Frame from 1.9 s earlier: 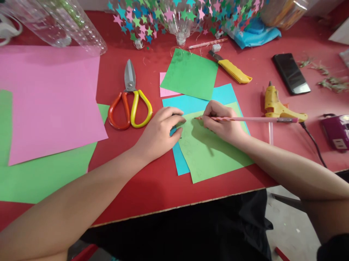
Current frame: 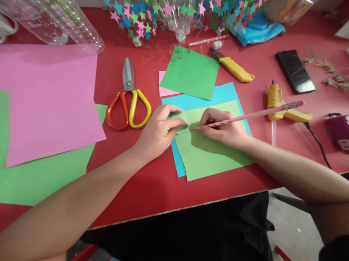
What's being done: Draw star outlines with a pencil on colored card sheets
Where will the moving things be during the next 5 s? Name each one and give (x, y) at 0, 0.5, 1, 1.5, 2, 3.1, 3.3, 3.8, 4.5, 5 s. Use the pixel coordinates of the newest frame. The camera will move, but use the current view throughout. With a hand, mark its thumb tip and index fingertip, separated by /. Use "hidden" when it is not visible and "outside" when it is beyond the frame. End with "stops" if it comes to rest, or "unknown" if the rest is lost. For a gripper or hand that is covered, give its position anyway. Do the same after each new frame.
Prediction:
long pink pencil: (248, 117) (247, 118) (248, 118) (255, 112) (256, 113) (251, 125) (254, 125) (259, 123) (252, 132) (259, 118)
left hand: (176, 123)/(188, 126) (177, 123)/(188, 126) (177, 123)/(188, 126) (177, 123)/(188, 126) (177, 123)/(188, 125) (176, 123)/(188, 126) (176, 123)/(188, 126) (177, 123)/(188, 126) (177, 123)/(188, 126) (187, 135)/(192, 125)
right hand: (204, 129)/(205, 130) (202, 127)/(205, 129) (201, 125)/(206, 126) (207, 127)/(211, 128) (207, 128)/(211, 130) (204, 129)/(207, 130) (205, 128)/(209, 130) (207, 127)/(212, 128) (203, 133)/(207, 135) (204, 119)/(210, 125)

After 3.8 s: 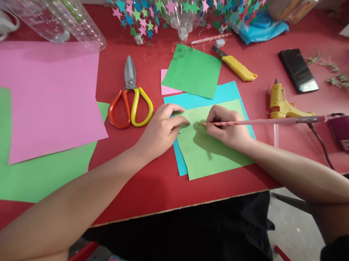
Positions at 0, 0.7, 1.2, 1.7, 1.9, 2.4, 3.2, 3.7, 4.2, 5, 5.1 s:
long pink pencil: (262, 122) (255, 131) (263, 117) (257, 124) (251, 127) (247, 129) (254, 123) (257, 120) (246, 129) (250, 130) (252, 130)
small light green card sheet: (214, 141) (214, 141) (214, 140) (210, 135) stops
left hand: (179, 122)/(190, 125) (179, 122)/(190, 125) (189, 134)/(194, 124) (182, 126)/(190, 117) (183, 130)/(190, 118) stops
right hand: (209, 126)/(215, 127) (205, 132)/(209, 134) (207, 118)/(212, 123) (206, 131)/(207, 133) (203, 132)/(205, 134) (200, 131)/(204, 133) (204, 130)/(209, 130) (206, 131)/(211, 132) (198, 131)/(203, 133) (200, 130)/(207, 131) (202, 129)/(208, 131)

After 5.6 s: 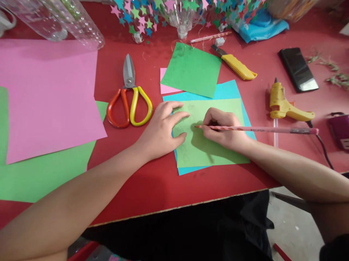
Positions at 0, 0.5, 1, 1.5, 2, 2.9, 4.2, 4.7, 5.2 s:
long pink pencil: (256, 129) (251, 136) (250, 133) (249, 132) (248, 130) (263, 123) (247, 123) (253, 120) (256, 118)
small light green card sheet: (210, 133) (210, 133) (210, 133) (210, 133) (210, 133) (209, 127) (207, 122) stops
right hand: (204, 129)/(210, 130) (201, 133)/(205, 135) (200, 133)/(206, 135) (200, 133)/(206, 135) (200, 132)/(206, 135) (205, 123)/(210, 122) (199, 126)/(207, 128) (204, 128)/(209, 130) (205, 130)/(211, 131)

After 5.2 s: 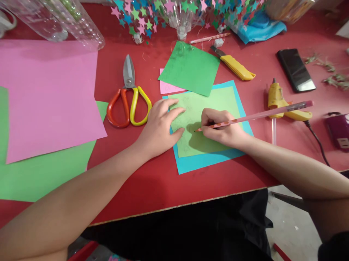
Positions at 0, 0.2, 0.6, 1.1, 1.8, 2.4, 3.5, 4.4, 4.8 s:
long pink pencil: (254, 117) (250, 121) (242, 129) (245, 131) (254, 129) (248, 136) (247, 124) (251, 123) (255, 120)
right hand: (204, 129)/(210, 131) (203, 129)/(209, 131) (197, 131)/(202, 132) (199, 130)/(205, 131) (202, 128)/(210, 130) (199, 134)/(204, 137) (201, 138)/(206, 140) (202, 133)/(208, 135) (206, 135)/(211, 137)

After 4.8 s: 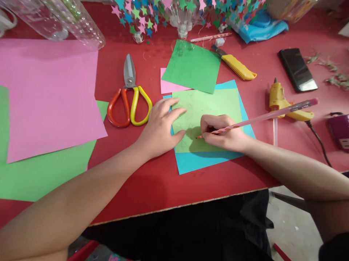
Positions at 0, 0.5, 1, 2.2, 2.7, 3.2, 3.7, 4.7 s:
long pink pencil: (256, 120) (251, 127) (246, 133) (257, 137) (254, 140) (221, 150) (215, 174) (215, 128)
small light green card sheet: (207, 121) (207, 121) (207, 121) (207, 121) (207, 121) (209, 121) (212, 120) (184, 67)
left hand: (182, 129)/(187, 113) (183, 129)/(187, 113) (184, 129)/(188, 113) (183, 129)/(186, 112) (182, 129)/(186, 112) (180, 125)/(185, 111) (178, 117)/(182, 106) (189, 135)/(193, 127)
right hand: (207, 135)/(212, 137) (202, 137)/(207, 138) (197, 137)/(202, 138) (204, 137)/(209, 139) (202, 142)/(207, 145) (196, 149)/(191, 132) (202, 147)/(198, 146) (203, 114)/(199, 112)

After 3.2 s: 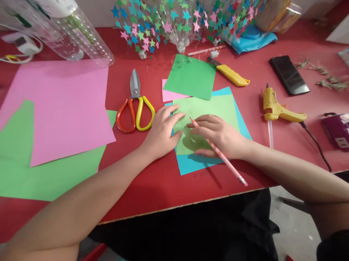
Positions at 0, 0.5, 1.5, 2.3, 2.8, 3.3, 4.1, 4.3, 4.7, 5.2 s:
long pink pencil: (218, 152) (214, 175) (213, 132) (217, 109) (224, 118) (226, 117) (228, 117) (228, 117) (229, 117) (234, 115)
small light green card sheet: (206, 125) (209, 124) (182, 78) stops
turquoise blue card sheet: (208, 130) (208, 130) (208, 130) (222, 147) stops
left hand: (180, 129)/(185, 117) (178, 122)/(182, 112) (189, 138)/(193, 131) (204, 163)/(196, 137) (195, 152)/(189, 135) (197, 157)/(188, 141) (200, 158)/(188, 141) stops
right hand: (195, 151)/(191, 136) (201, 149)/(198, 149) (201, 119)/(197, 117) (186, 116)/(186, 116) (191, 126)/(191, 125) (192, 127)/(194, 128) (191, 129)/(193, 131) (191, 127)/(193, 129) (191, 123)/(195, 125) (194, 125)/(197, 126)

